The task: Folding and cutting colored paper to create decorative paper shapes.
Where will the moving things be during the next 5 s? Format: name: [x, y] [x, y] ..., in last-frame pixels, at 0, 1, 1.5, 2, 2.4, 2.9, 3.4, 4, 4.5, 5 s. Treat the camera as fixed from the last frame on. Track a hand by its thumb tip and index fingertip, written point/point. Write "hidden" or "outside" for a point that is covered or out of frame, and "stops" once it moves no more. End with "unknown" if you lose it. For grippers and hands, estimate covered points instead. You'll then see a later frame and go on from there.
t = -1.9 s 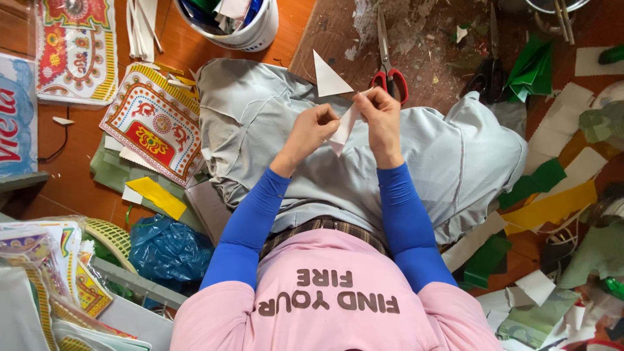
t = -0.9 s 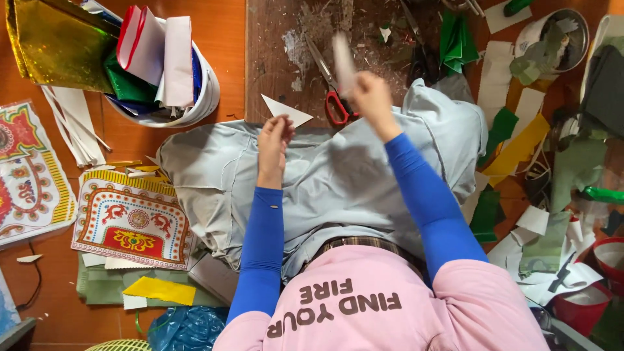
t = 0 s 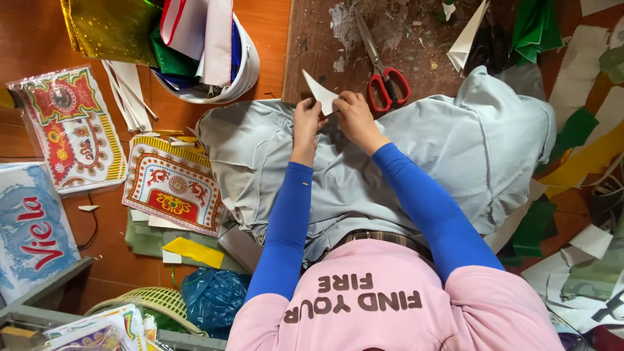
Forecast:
white paper triangle: [321, 95] [326, 178] [334, 162] [312, 187] [313, 169] [324, 161] [328, 161] [319, 175] [333, 168] [329, 158]
left hand: [317, 102]/[316, 99] [320, 147]/[321, 147] [311, 148]/[312, 140] [298, 186]/[311, 167] [318, 165]/[324, 171] [326, 159]/[328, 167] [326, 157]/[330, 166] [316, 155]/[318, 154] [322, 159]/[320, 163] [315, 150]/[314, 146]
right hand: [339, 112]/[334, 103] [332, 136]/[327, 135] [358, 119]/[356, 121] [339, 150]/[334, 152] [327, 154]/[314, 139] [330, 137]/[322, 138] [334, 134]/[324, 137] [316, 147]/[318, 149] [330, 131]/[333, 135] [339, 119]/[339, 122]

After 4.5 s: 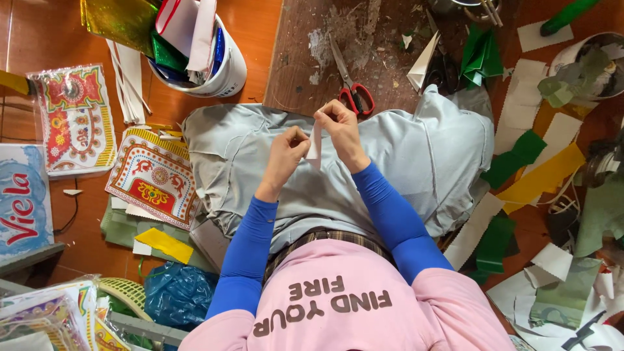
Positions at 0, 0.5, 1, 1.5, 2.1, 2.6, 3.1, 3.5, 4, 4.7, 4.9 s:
white paper triangle: [315, 142] [313, 131] [287, 110] [283, 113] [286, 117] [290, 117] [301, 120] [305, 119] [313, 115] [327, 122] [343, 98]
left hand: [308, 142]/[306, 146] [302, 131]/[301, 129] [283, 114]/[290, 110] [285, 118]/[289, 111] [288, 126]/[289, 113] [286, 123]/[290, 113] [291, 125]/[291, 118] [302, 132]/[302, 132] [298, 126]/[308, 125] [330, 134]/[326, 129] [330, 134]/[324, 117]
right hand: [316, 114]/[319, 119] [326, 103]/[325, 106] [305, 133]/[310, 131] [301, 171]/[294, 136] [311, 142]/[318, 132] [307, 144]/[302, 128] [314, 136]/[320, 123] [323, 126]/[324, 130] [334, 125]/[329, 128] [340, 138]/[345, 128] [359, 121]/[360, 94]

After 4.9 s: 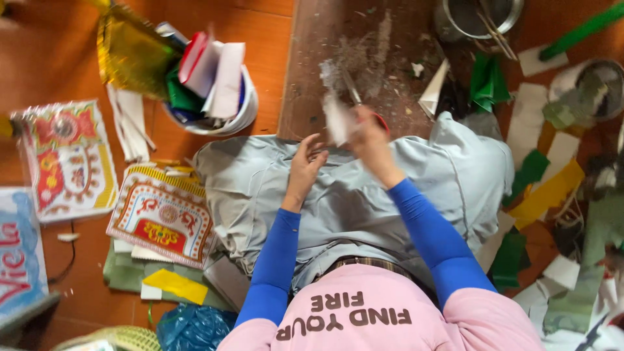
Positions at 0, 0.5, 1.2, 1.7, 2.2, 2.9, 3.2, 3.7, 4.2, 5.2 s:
white paper triangle: [337, 119] [407, 94] [377, 71] stops
white plastic bucket of colored papers: [213, 96] [213, 96] [200, 83] [199, 82] [202, 80] [213, 81] stops
folded gold foil sheet: [135, 57] [135, 57] [135, 57] [167, 46] [166, 48] [203, 50] [210, 46] [226, 48] [198, 57] [214, 68]
folded red and white paper: [199, 63] [199, 63] [199, 63] [192, 46] [184, 45] [215, 48] [221, 41] [240, 51] [188, 71] [228, 79]
bunch of white folded paper triangles: hidden hidden hidden hidden hidden hidden hidden hidden [212, 94] [325, 112]
left hand: [326, 152]/[319, 137] [300, 144]/[296, 135] [202, 116]/[192, 112] [206, 120]/[190, 110] [206, 118]/[192, 106] [214, 121]/[196, 107] [215, 121]/[192, 106] [216, 121]/[191, 107] [214, 124]/[188, 109] [218, 123]/[194, 108]
right hand: [353, 140]/[353, 115] [388, 113]/[397, 91] [250, 132]/[244, 128] [208, 92]/[186, 96] [203, 99]/[190, 91] [208, 103]/[199, 95] [214, 97]/[204, 83] [217, 93]/[213, 88] [210, 93]/[188, 87] [229, 98]/[221, 96]

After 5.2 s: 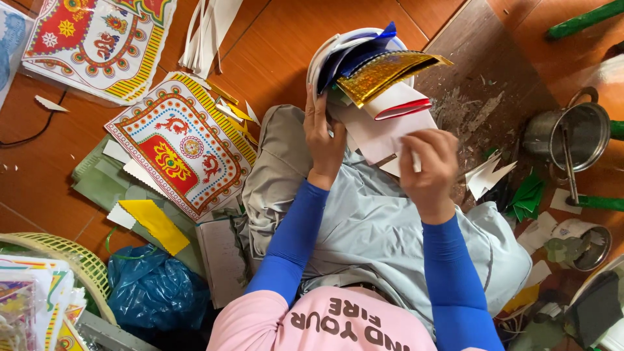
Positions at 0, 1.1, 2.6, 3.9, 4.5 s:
white plastic bucket of colored papers: [359, 76] [357, 78] [350, 73] [341, 80] [346, 64]
folded gold foil sheet: [388, 74] [384, 57] [370, 56] [330, 26] hidden
folded red and white paper: [398, 102] [405, 80] [390, 88] [364, 75] [396, 64]
yellow paper triangle with white back: hidden hidden hidden [410, 174] [392, 191]
left hand: [331, 120]/[323, 88] [330, 122]/[319, 91] [329, 118]/[312, 88] [314, 112]/[274, 92] [395, 176]/[397, 169]
right hand: [408, 142]/[406, 138] [415, 91]/[426, 85] [365, 128]/[362, 125] [442, 178]/[439, 183] [415, 179]/[414, 185]

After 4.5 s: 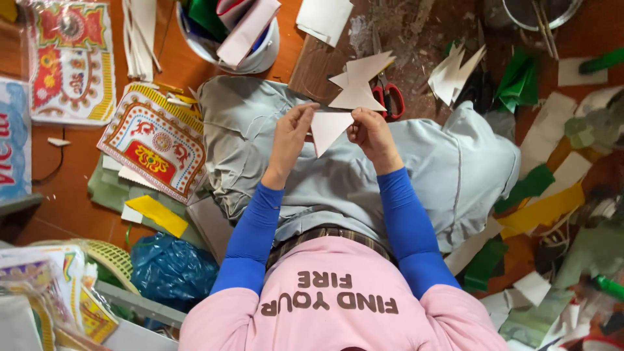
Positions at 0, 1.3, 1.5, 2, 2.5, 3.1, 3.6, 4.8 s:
yellow paper triangle with white back: [329, 129] [353, 100] [359, 105] [346, 119] [326, 117] [321, 125] [324, 141] [318, 128]
yellow paper triangle with white back: [356, 98] [353, 100] [359, 105] [346, 119] [326, 117] [321, 124] [327, 141] [355, 118]
left hand: [309, 111]/[318, 106] [346, 141]/[349, 137] [344, 136]/[348, 132] [337, 118]/[339, 113] [323, 114]/[325, 113] [312, 119]/[312, 114] [318, 132]/[320, 115] [309, 122]/[311, 117]
right hand: [356, 111]/[358, 117] [362, 120]/[365, 120] [378, 117]/[388, 110] [358, 119]/[362, 113] [325, 141]/[345, 140] [337, 128]/[342, 136] [336, 130]/[334, 122] [365, 107]/[363, 104]

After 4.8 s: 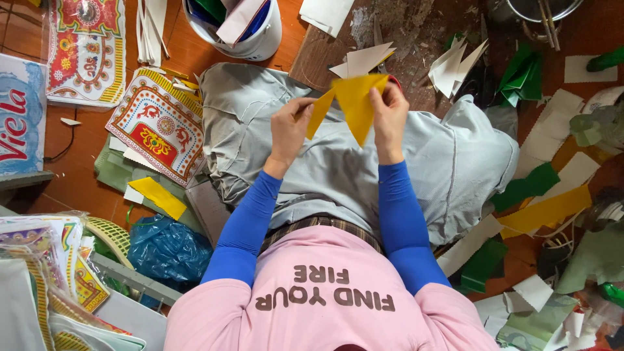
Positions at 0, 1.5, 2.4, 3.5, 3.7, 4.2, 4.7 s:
yellow paper triangle with white back: [320, 112] [332, 120] [324, 148] [344, 114] [335, 124] [345, 127] [343, 102]
yellow paper triangle with white back: [359, 102] [355, 74] stops
left hand: [310, 106]/[312, 101] [309, 116]/[311, 111] [332, 140]/[334, 149] [336, 122]/[332, 141] [336, 123]/[335, 134] [328, 132]/[326, 133] [335, 107]/[335, 109]
right hand: [369, 90]/[367, 88] [356, 109]/[358, 107] [341, 131]/[333, 133] [364, 94]/[348, 100] [335, 116]/[334, 118] [357, 99]/[360, 106] [352, 105]/[354, 99]

